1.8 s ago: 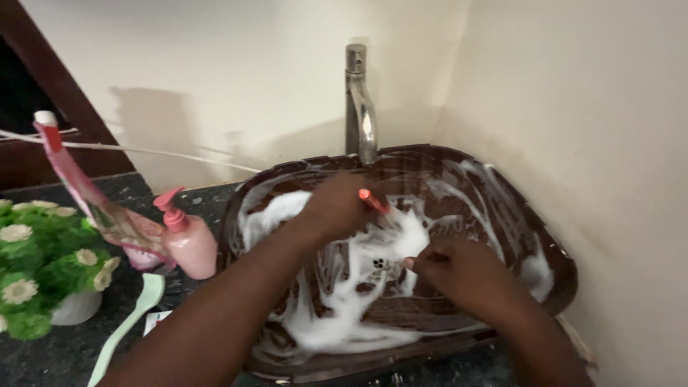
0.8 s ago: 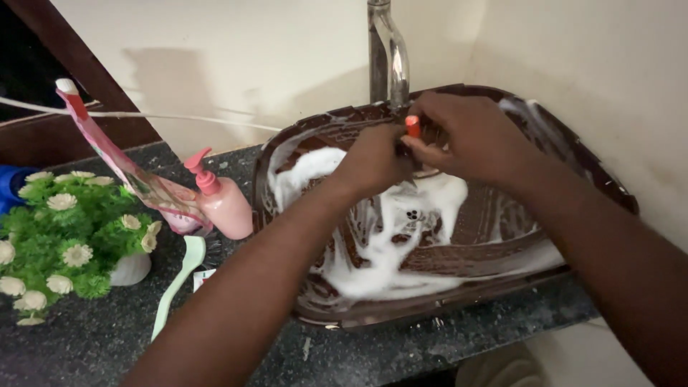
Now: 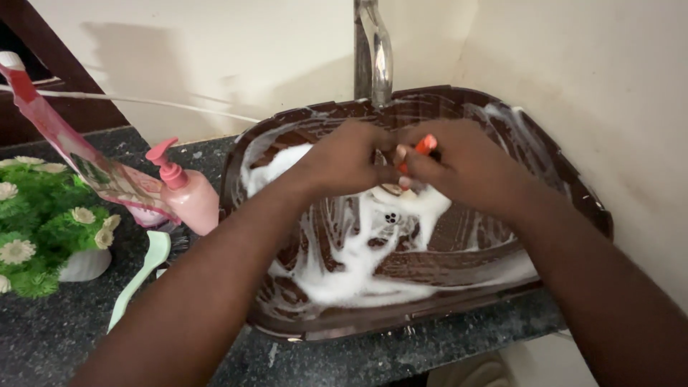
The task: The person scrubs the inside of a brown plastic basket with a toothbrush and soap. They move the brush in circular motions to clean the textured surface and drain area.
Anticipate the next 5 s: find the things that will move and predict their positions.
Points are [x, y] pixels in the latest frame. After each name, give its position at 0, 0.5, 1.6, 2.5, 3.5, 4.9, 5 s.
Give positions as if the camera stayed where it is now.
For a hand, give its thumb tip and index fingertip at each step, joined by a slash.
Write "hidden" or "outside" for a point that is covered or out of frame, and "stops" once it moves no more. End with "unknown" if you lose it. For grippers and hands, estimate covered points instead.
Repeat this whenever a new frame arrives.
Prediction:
orange-handled brush with pale bristles: [409, 164] [405, 164] [430, 174] [446, 204] [347, 252] [286, 208] [286, 206]
left hand: [399, 182]/[400, 159] [395, 175]/[395, 153] [408, 154]/[401, 159] [380, 111]/[351, 159] [260, 27]/[300, 109] [203, 39]/[246, 78] [198, 37]/[240, 76]
right hand: [402, 159]/[406, 166] [395, 174]/[396, 170] [414, 156]/[420, 162] [454, 198]/[451, 203] [319, 269]/[337, 272] [293, 230]/[297, 226] [291, 233]/[287, 223]

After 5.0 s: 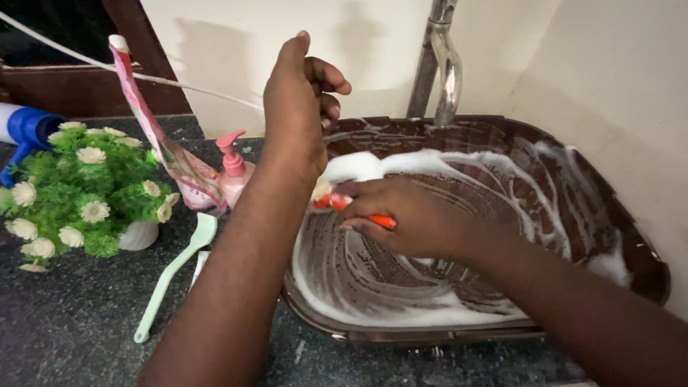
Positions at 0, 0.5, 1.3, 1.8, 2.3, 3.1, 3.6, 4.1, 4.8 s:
orange-handled brush with pale bristles: [346, 204] [417, 168] [412, 169] [435, 176] [374, 215] [367, 168] [509, 165] [519, 173] [391, 170]
left hand: [301, 38]/[329, 78] [365, 68]/[375, 113] [380, 86]/[373, 130] [393, 85]/[380, 132] [317, 44]/[335, 115] [350, 66]/[353, 126] [371, 80]/[361, 138] [381, 87]/[367, 142] [382, 87]/[367, 143]
right hand: [348, 231]/[342, 221] [416, 192]/[418, 195] [405, 206]/[411, 206] [413, 198]/[424, 204] [374, 196]/[367, 219] [369, 203]/[373, 195] [458, 182]/[460, 180] [461, 182]/[460, 182] [387, 220]/[394, 213]

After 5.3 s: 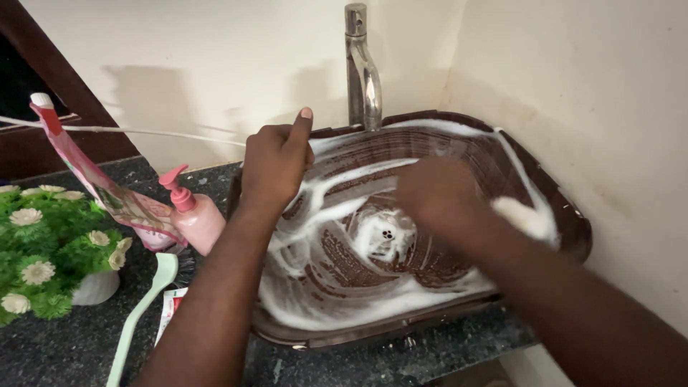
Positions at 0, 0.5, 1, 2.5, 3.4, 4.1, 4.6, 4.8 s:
orange-handled brush with pale bristles: [497, 209] [510, 144] [468, 252] [361, 282] [309, 206] [296, 205] [299, 214] [273, 245]
left hand: [308, 111]/[307, 162] [316, 113]/[311, 163] [315, 112]/[310, 164] [227, 143]/[249, 178] [179, 157]/[216, 194] stops
right hand: [409, 197]/[419, 200] [504, 136]/[518, 144] [460, 217]/[475, 249] [358, 274]/[372, 304] [300, 194]/[305, 207] [284, 229]/[302, 225] [280, 246]/[297, 241] [261, 271]/[287, 267]

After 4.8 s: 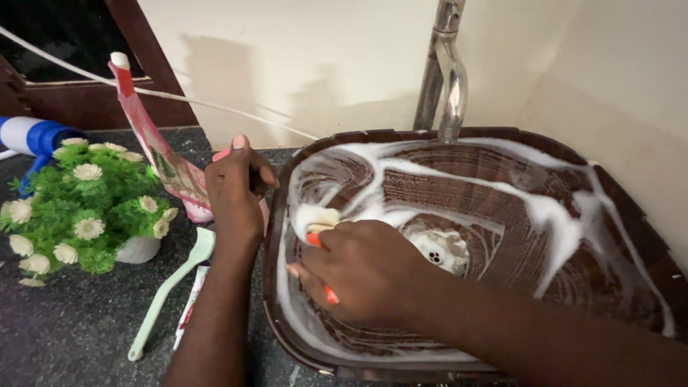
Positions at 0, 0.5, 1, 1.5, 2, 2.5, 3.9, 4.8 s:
orange-handled brush with pale bristles: [318, 249] [346, 191] [432, 175] [328, 217] [340, 231] [354, 250] [378, 204] [602, 303]
left hand: [237, 141]/[268, 179] [236, 146]/[267, 184] [228, 140]/[263, 179] [226, 137]/[263, 177] [233, 133]/[269, 178] [289, 155]/[295, 191] [323, 168]/[316, 201] [323, 171]/[301, 204]
right hand: [302, 277]/[329, 276] [341, 225]/[345, 217] [391, 216]/[395, 209] [329, 271]/[337, 253] [440, 190]/[463, 189] [355, 234]/[367, 257] [382, 200]/[385, 215] [593, 262]/[603, 280]

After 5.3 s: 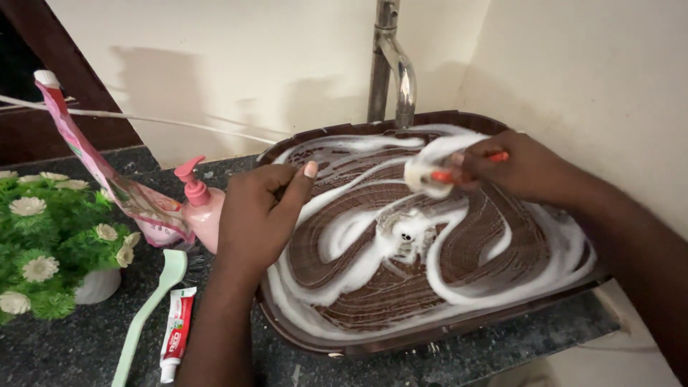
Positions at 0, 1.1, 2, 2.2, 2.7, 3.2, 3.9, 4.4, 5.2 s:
orange-handled brush with pale bristles: [457, 172] [333, 179] [516, 200] [562, 241] [385, 266] [321, 197] [352, 228] [330, 196] [346, 213]
left hand: [312, 168]/[294, 199] [269, 151]/[288, 193] [273, 150]/[289, 193] [274, 151]/[290, 194] [232, 144]/[269, 185] [216, 143]/[258, 179] [215, 145]/[257, 179] [220, 145]/[259, 180] [230, 147]/[267, 184]
right hand: [464, 162]/[468, 173] [351, 224]/[347, 211] [452, 224]/[451, 210] [456, 260]/[470, 258] [384, 245]/[388, 280] [315, 217]/[311, 206] [363, 199]/[368, 235] [330, 207]/[327, 208] [340, 245]/[356, 239]

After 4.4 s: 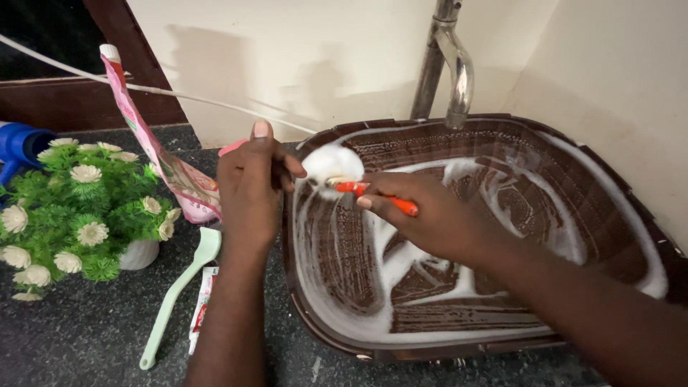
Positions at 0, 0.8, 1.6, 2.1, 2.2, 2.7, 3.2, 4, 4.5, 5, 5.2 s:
orange-handled brush with pale bristles: [363, 190] [376, 210] [440, 163] [383, 163] [406, 162] [525, 174] [371, 193] [374, 231] [529, 231] [547, 273] [602, 217]
left hand: [261, 126]/[294, 166] [271, 129]/[302, 171] [362, 161]/[332, 184] [346, 148]/[334, 181] [346, 148]/[336, 181] [345, 148]/[337, 181] [329, 142]/[330, 180] [323, 140]/[323, 181] [328, 142]/[323, 181] [327, 141]/[324, 179] [334, 142]/[327, 180]
right hand: [363, 202]/[358, 202] [366, 242]/[383, 238] [425, 200]/[427, 206] [391, 209]/[390, 187] [413, 207]/[411, 194] [458, 185]/[468, 186] [384, 197]/[373, 192] [391, 231]/[379, 241] [511, 201]/[527, 228] [535, 245]/[535, 268] [587, 192]/[596, 199]

